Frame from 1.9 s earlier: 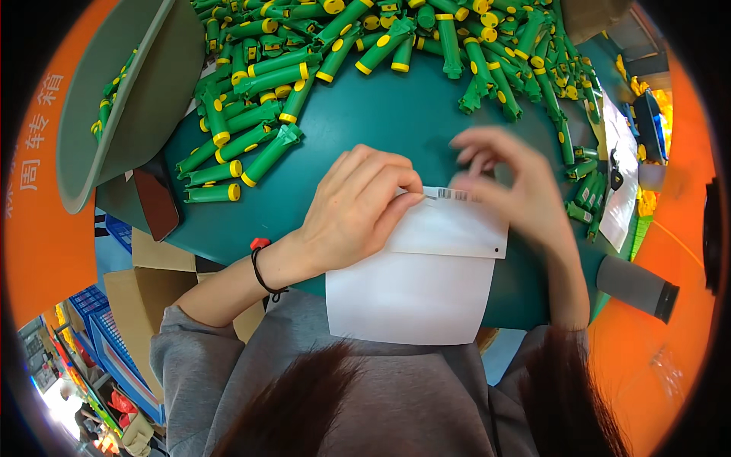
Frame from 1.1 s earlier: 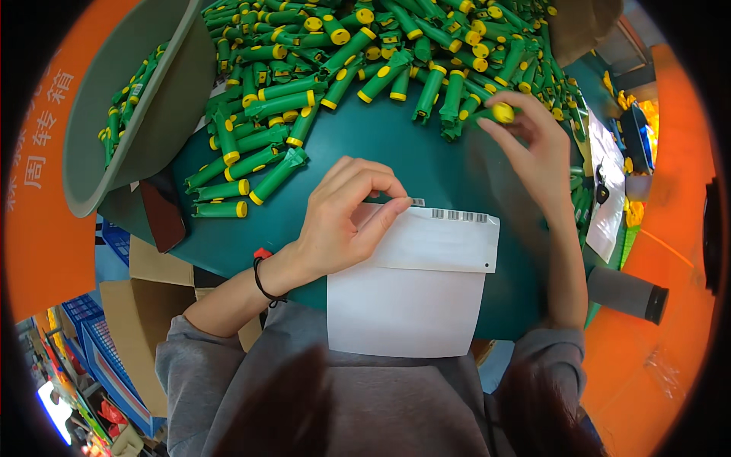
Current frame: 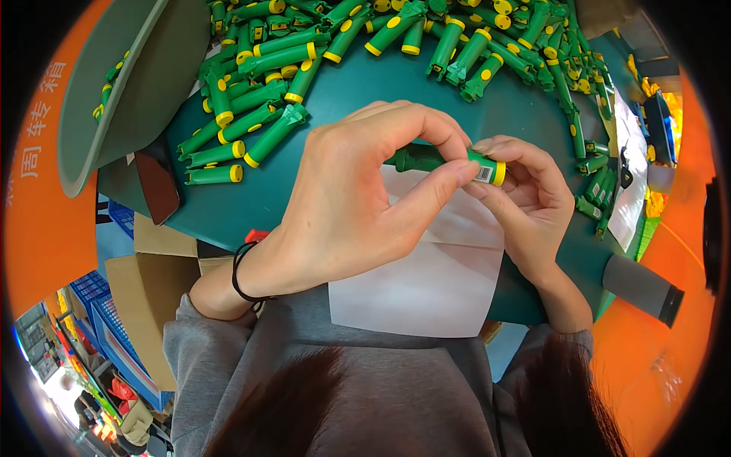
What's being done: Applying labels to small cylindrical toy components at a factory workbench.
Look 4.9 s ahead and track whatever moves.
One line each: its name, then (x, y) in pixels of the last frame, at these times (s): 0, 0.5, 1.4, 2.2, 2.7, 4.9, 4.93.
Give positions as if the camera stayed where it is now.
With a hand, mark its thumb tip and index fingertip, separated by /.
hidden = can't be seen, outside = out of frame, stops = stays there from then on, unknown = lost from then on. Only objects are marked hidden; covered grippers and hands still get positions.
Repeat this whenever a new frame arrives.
green toy tube with yellow cap: (448, 163) (449, 165) (452, 181) hidden hidden hidden hidden
green toy tube with yellow cap: (482, 78) (482, 78) (482, 78) (482, 78) (482, 78) (448, 162) (447, 164)
left hand: (452, 172)/(448, 159) (448, 168)/(448, 157) (468, 179)/(469, 181) (124, 91)/(113, 66) (425, 191)/(438, 180) (422, 183)/(422, 129) (425, 182)/(428, 140)

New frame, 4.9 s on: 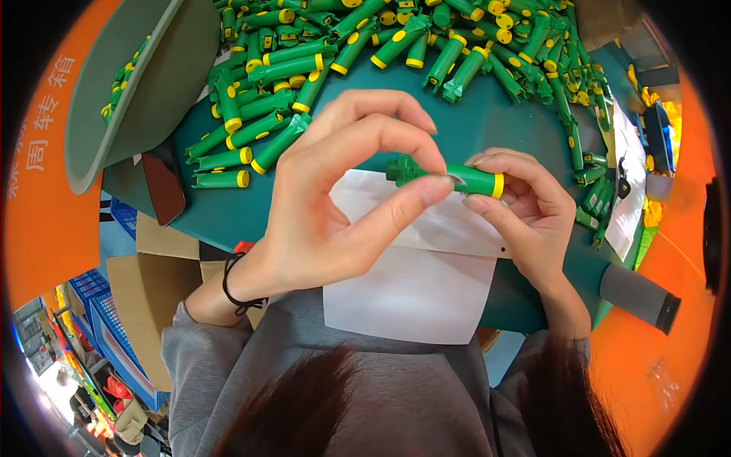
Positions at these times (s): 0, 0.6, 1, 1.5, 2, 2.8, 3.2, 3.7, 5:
green toy tube with yellow cap: (447, 177) (433, 192) (431, 193) (432, 203) (473, 246) (425, 186) hidden hidden hidden
small barcode sticker: (456, 179) (463, 195) (462, 197) hidden hidden (443, 161) hidden hidden hidden
small barcode sticker: (467, 194) (467, 194) (467, 194) (467, 194) (467, 194) (467, 194) (467, 194) (461, 198) (453, 170)
left hand: (425, 194)/(429, 154) (436, 195)/(438, 186) (438, 198)/(438, 189) (446, 197)/(441, 183) (475, 271)/(489, 238) (408, 149)/(450, 189) (138, 84)/(125, 57) (430, 206)/(440, 193) (442, 174)/(436, 164)
right hand: (470, 209)/(480, 160) (460, 219)/(468, 169) (459, 222)/(466, 173) (460, 228)/(467, 182) (582, 170)/(450, 91) (475, 177)/(445, 129) (485, 219)/(497, 181) (466, 217)/(477, 199) (488, 78)/(475, 54)

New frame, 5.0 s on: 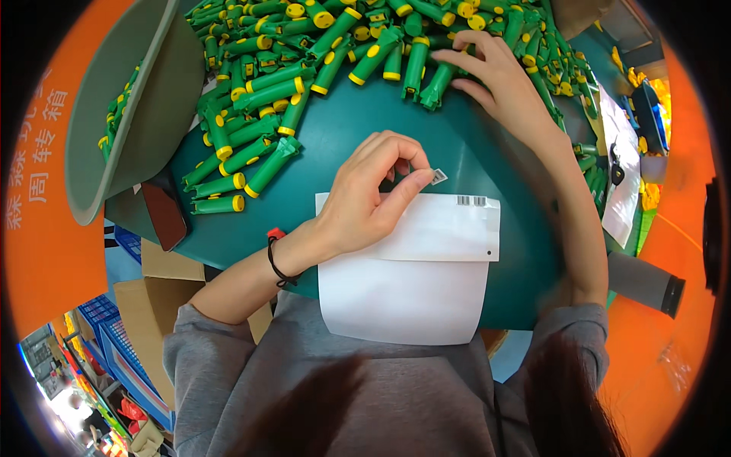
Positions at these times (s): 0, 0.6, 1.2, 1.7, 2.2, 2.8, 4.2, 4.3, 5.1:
white barcode label sheet: (405, 268) (405, 268) (405, 268) (405, 268) (405, 268) (402, 265) (388, 262) stops
green toy tube with yellow cap: (439, 82) (437, 174) (439, 192) (439, 195) (438, 199) (67, 120) hidden hidden hidden
green toy tube with yellow cap: (415, 71) (415, 71) (415, 71) (415, 71) (415, 71) (415, 71) (424, 101) (424, 140) (432, 194)
small barcode sticker: (437, 176) (458, 177) (466, 196) (464, 196) (469, 196) hidden hidden hidden hidden
small barcode sticker: (464, 200) (464, 200) (464, 200) (464, 200) (464, 200) (464, 200) (415, 124) (411, 80) (470, 194)
left hand: (426, 182)/(419, 172) (426, 175)/(424, 164) (439, 194)/(436, 180) (436, 194)/(432, 182) (453, 194)/(445, 188) (70, 113)/(78, 89) (413, 148)/(399, 122) (415, 151)/(390, 89) (448, 192)/(448, 180)
right hand: (466, 81)/(450, 59) (465, 200)/(459, 155) (462, 216)/(469, 174) (461, 219)/(465, 178) (467, 217)/(467, 179) (492, 219)/(497, 190) (452, 108)/(442, 88) (454, 150)/(452, 125) (468, 208)/(474, 165)

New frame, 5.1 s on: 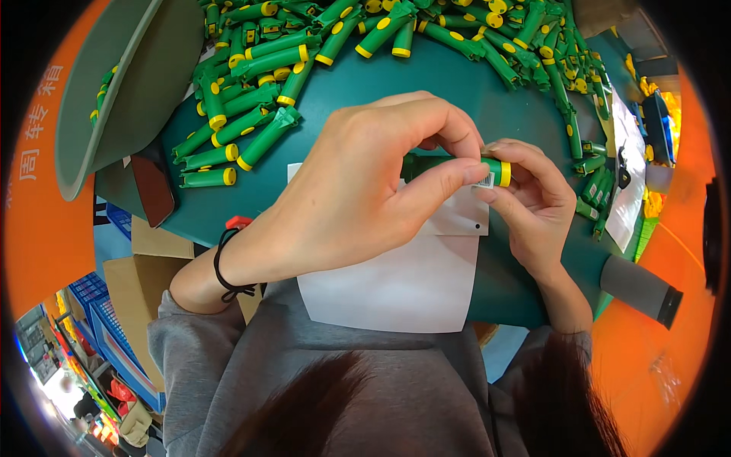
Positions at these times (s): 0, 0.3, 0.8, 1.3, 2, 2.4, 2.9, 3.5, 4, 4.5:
green toy tube with yellow cap: (455, 170) (460, 173) (460, 179) (487, 215) (73, 109) hidden hidden hidden hidden hidden
green toy tube with yellow cap: (556, 87) (556, 87) (556, 87) (556, 87) (556, 87) (556, 87) (556, 87) (556, 87) (547, 95) (466, 155)
small barcode sticker: (484, 179) (478, 178) (471, 176) (490, 225) hidden hidden hidden hidden hidden hidden
small barcode sticker: (471, 172) (471, 172) (471, 172) (471, 172) (471, 172) (466, 178) (466, 174) (466, 182) (464, 109) (426, 61)
left hand: (462, 174)/(463, 161) (458, 170)/(458, 155) (463, 169)/(460, 156) (480, 241)/(487, 214) (86, 90)/(76, 70) (448, 189)/(452, 174) (441, 181)/(458, 168) (445, 183)/(446, 170) (444, 164)/(441, 115) (433, 164)/(407, 60)
right hand: (478, 195)/(489, 149) (478, 200)/(494, 150) (479, 201)/(490, 154) (592, 134)/(460, 79) (482, 194)/(487, 169) (479, 188)/(477, 188) (479, 187)/(478, 188) (486, 174)/(485, 166) (542, 103)/(543, 78) (488, 176)/(492, 130)

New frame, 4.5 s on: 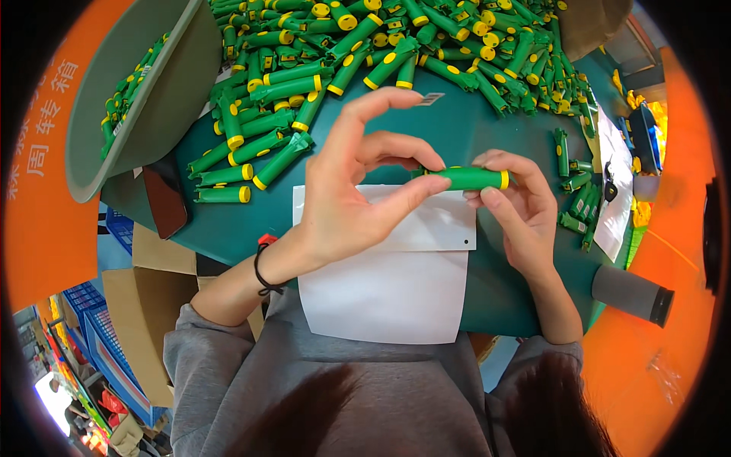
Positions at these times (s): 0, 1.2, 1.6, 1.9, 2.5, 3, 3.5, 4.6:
white barcode label sheet: (385, 263) (385, 263) (385, 263) (385, 263) (387, 259) (387, 256) (401, 279) (401, 278)
green toy tube with yellow cap: (461, 178) (438, 205) (439, 211) (388, 171) hidden hidden hidden hidden
small barcode sticker: (431, 99) (462, 208) hidden hidden hidden hidden hidden hidden
left hand: (433, 187)/(414, 97) (447, 203)/(446, 197) (462, 219)/(454, 228) (396, 157)/(399, 161) (285, 234)/(280, 223) (307, 217)/(309, 186) (325, 219)/(323, 204) (350, 231)/(352, 202)
right hand: (481, 196)/(484, 155) (465, 224)/(462, 182) (464, 233)/(462, 191) (475, 214)/(478, 168) (492, 216)/(501, 187) (490, 253)/(507, 212) (480, 264)/(482, 224) (478, 239)/(480, 224)

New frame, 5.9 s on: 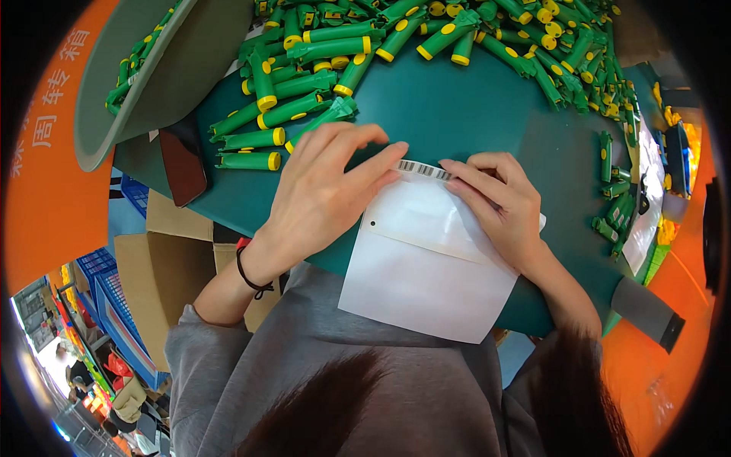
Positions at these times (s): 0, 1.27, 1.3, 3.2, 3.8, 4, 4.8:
green toy tube with yellow cap: (447, 35) (447, 35) (447, 35) (455, 171) (453, 171) (453, 170) (444, 182)
left hand: (386, 177)/(402, 151) (373, 183)/(402, 156) (373, 184)/(402, 157) (457, 176)/(458, 163) (458, 174)/(458, 160) (457, 175)/(455, 160) (468, 191)/(473, 190)
right hand: (454, 187)/(448, 165) (454, 178)/(439, 158) (454, 178)/(439, 158) (484, 196)/(488, 146) (482, 194)/(485, 146) (482, 193)/(485, 145) (474, 209)/(478, 154)

